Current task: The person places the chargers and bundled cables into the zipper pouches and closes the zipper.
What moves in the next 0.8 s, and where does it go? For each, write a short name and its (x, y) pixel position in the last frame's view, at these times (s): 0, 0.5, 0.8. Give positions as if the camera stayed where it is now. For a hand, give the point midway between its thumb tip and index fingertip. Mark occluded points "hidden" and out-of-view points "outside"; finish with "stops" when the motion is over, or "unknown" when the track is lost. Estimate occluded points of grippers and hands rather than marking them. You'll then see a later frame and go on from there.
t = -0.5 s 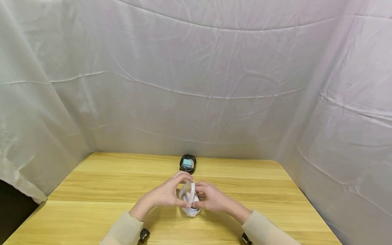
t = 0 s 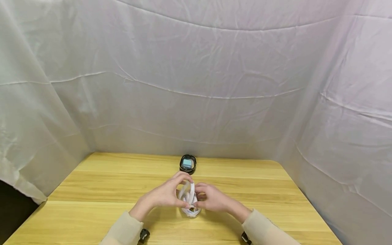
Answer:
right hand: (193, 199) (200, 190) (207, 184)

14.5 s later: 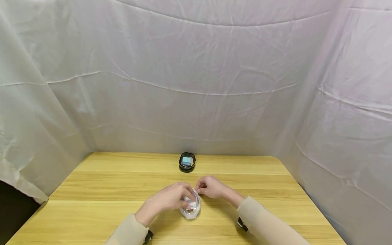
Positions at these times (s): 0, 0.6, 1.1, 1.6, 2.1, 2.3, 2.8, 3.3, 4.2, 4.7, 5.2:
right hand: (198, 192) (200, 193) (202, 195) (204, 198) (204, 197) (203, 197) (198, 194) (198, 194) (201, 197) stops

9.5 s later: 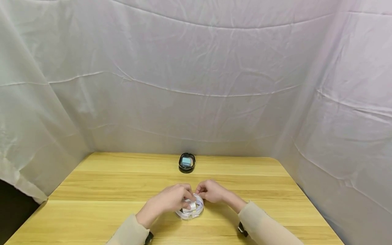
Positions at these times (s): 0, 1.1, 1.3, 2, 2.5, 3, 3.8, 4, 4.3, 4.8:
right hand: (199, 196) (205, 200) (207, 201) (205, 200) (202, 197) (201, 196) (204, 198) stops

